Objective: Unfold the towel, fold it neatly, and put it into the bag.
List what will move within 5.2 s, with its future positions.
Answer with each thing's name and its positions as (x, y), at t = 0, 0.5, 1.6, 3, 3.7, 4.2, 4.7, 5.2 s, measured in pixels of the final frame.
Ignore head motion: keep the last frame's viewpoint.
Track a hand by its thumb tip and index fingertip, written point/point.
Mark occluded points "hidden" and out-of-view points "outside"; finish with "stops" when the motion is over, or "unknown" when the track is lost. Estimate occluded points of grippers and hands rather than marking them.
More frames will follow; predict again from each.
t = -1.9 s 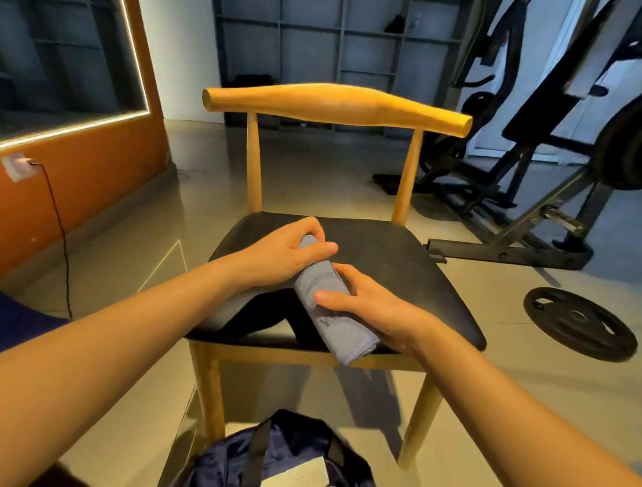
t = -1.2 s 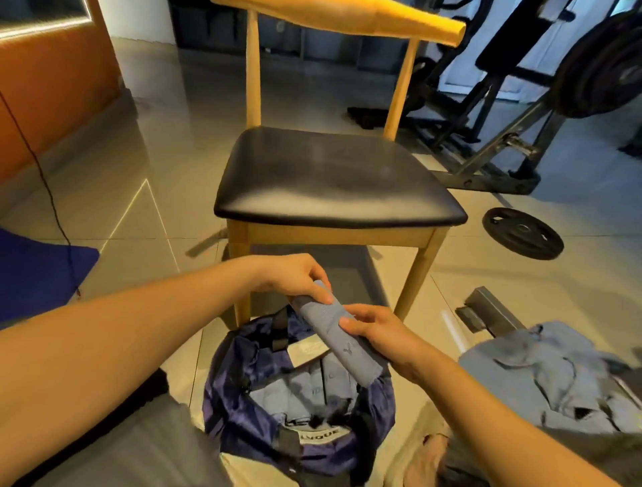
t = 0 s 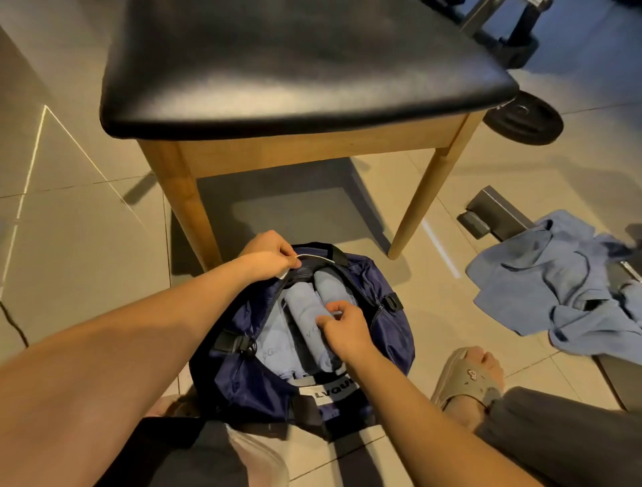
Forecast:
rolled blue towel: (313, 323) (318, 321) (327, 332) hidden hidden hidden hidden hidden
blue yoga fitness towel: (537, 273) (537, 273) (537, 273) (539, 278) (543, 253) (581, 219) (483, 150) outside
navy duffel bag: (303, 341) (307, 340) (322, 339) (311, 270) stops
left hand: (299, 263)/(298, 265) (311, 302)/(307, 279) (321, 318)/(310, 284) (488, 288)/(482, 289) (584, 231)/(582, 230) outside outside outside
right hand: (321, 320)/(325, 317) (318, 305)/(325, 298) (338, 335)/(353, 341) (596, 292)/(596, 295) (611, 203)/(604, 204) outside (578, 120)/(558, 130) outside

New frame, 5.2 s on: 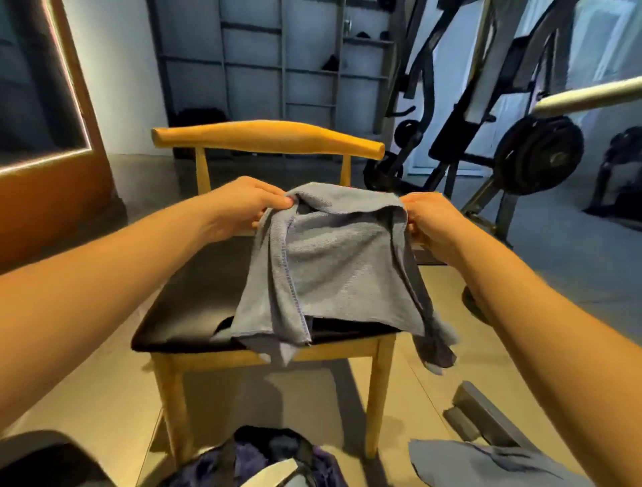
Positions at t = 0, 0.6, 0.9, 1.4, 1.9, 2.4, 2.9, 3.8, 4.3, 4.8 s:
blue yoga fitness towel: (339, 266) (293, 283) (298, 290) (301, 292) (300, 291) (299, 291) (266, 251) (261, 287) (261, 290) (268, 294)
left hand: (295, 204)/(298, 214) (246, 270)/(239, 264) (261, 293)/(237, 297) (276, 295)/(248, 312) (274, 302)/(263, 297) (236, 264)/(239, 272) (158, 183)/(148, 167) (250, 210)/(252, 220) (265, 212)/(267, 219) (258, 209)/(269, 211)
right hand: (393, 217)/(394, 218) (359, 255)/(357, 260) (368, 304)/(386, 313) (373, 328)/(383, 328) (358, 282)/(360, 291) (385, 243)/(378, 240) (387, 132)/(376, 136) (285, 217)/(272, 218) (269, 212)/(274, 220) (264, 205)/(267, 201)

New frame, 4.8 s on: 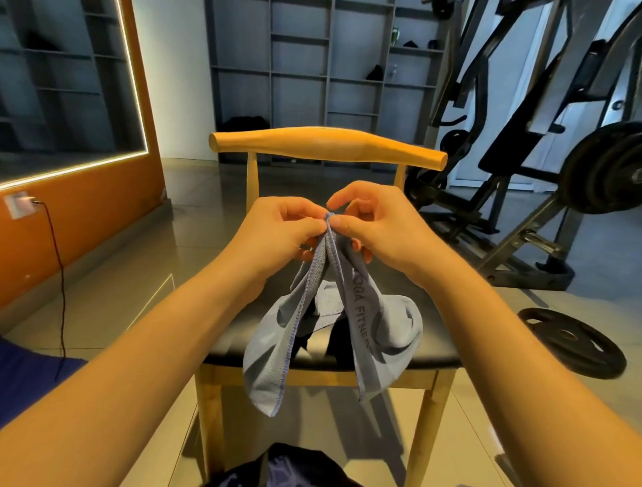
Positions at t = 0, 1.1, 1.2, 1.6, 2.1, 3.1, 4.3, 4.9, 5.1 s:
blue yoga fitness towel: (336, 321) (372, 312) (372, 312) (370, 312) (371, 309) (364, 294) (334, 229) (322, 193) (314, 180)
left hand: (321, 220)/(333, 222) (331, 333)/(329, 334) (325, 330)/(324, 332) (346, 361)/(353, 361) (312, 326)/(319, 324) (316, 305)/(310, 310) (213, 120)/(210, 124) (167, 82)/(168, 77) (160, 50)/(158, 42)
right hand: (328, 216)/(330, 212) (409, 238)/(403, 236) (411, 247)/(405, 243) (418, 252)/(413, 250) (415, 250)/(418, 248) (422, 247)/(421, 246) (454, 94)/(452, 93) (463, 57)/(457, 53) (474, 27)/(465, 30)

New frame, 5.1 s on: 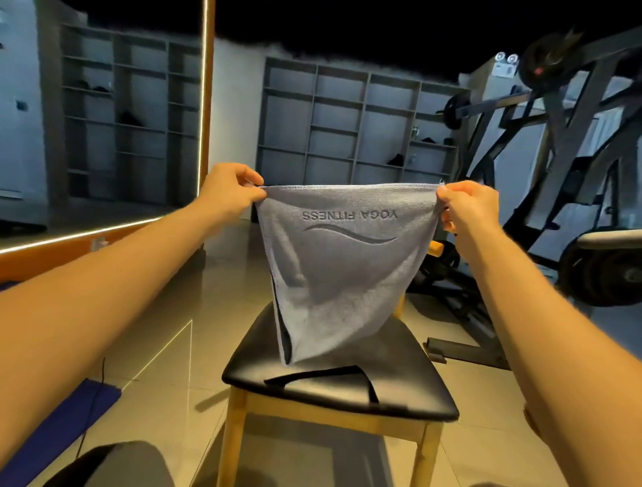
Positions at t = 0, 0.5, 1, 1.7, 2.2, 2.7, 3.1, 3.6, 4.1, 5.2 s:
blue yoga fitness towel: (341, 263) (348, 292) (358, 248) (331, 359) (331, 374) (334, 377) (334, 373) (335, 373) (330, 376) (327, 379)
left hand: (265, 188)/(264, 182) (280, 196)/(285, 197) (290, 212)/(298, 213) (261, 384)/(260, 386) (271, 400)/(262, 403) (356, 346)/(336, 344) (369, 333)/(353, 343) (351, 338)/(344, 347) (352, 344)/(349, 351) (347, 340)/(343, 328)
right hand: (439, 191)/(434, 191) (440, 205)/(439, 206) (434, 250)/(427, 252) (406, 402)/(402, 410) (405, 418)/(404, 429) (395, 370)/(401, 378) (389, 363)/(395, 372) (382, 356)/(388, 362) (369, 353)/(377, 357) (367, 338)/(367, 333)

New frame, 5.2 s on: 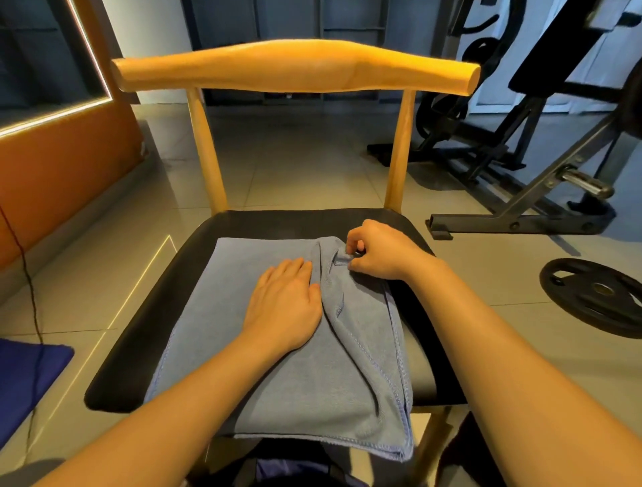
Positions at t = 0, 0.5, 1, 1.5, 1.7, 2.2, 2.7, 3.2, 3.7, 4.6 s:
blue yoga fitness towel: (291, 339) (290, 340) (291, 339) (288, 334) (286, 329) (288, 332) (287, 334) (286, 334) (286, 313) (218, 295)
left hand: (314, 277)/(308, 254) (317, 280)/(309, 254) (267, 249)/(259, 240) (234, 227)/(226, 238) (215, 219)/(216, 230) (210, 222)/(212, 230) (213, 225)/(214, 229) (216, 225)/(217, 229) (182, 195)/(186, 199) outside
right hand: (349, 262)/(348, 255) (375, 229)/(380, 242) (397, 237)/(400, 239) (361, 225)/(376, 224) (364, 220)/(365, 222) (367, 219)/(371, 221) (343, 229)/(341, 236) (363, 216)/(363, 227) (374, 179)/(379, 178) outside

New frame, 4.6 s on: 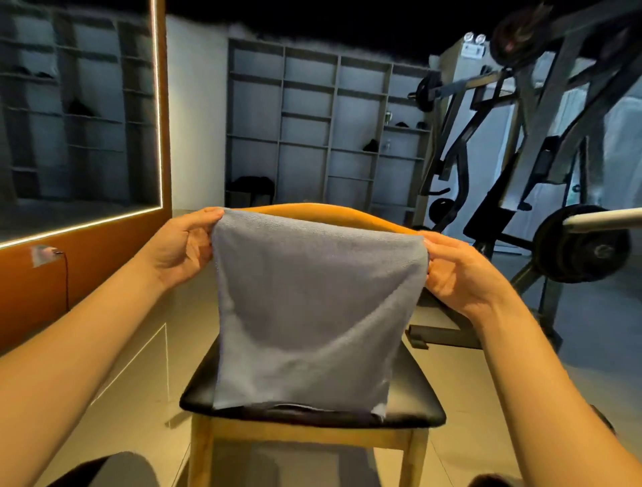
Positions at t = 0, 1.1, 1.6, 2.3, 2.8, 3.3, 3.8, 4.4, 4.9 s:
blue yoga fitness towel: (313, 313) (311, 340) (309, 341) (305, 359) (306, 362) (298, 342) (302, 355) (305, 353) (304, 349)
left hand: (227, 211)/(245, 212) (265, 269)/(266, 268) (245, 291)/(249, 294) (228, 371)/(233, 372) (263, 343)/(263, 321) (261, 342)/(255, 335) (268, 366)/(266, 358) (270, 383)/(275, 377) (275, 366)/(278, 367)
right hand: (416, 240)/(402, 236) (374, 282)/(371, 282) (380, 304)/(381, 310) (382, 382)/(384, 384) (363, 378)/(375, 376) (358, 305)/(364, 295) (334, 341)/(332, 343) (308, 411)/(309, 396) (311, 390)/(315, 393)

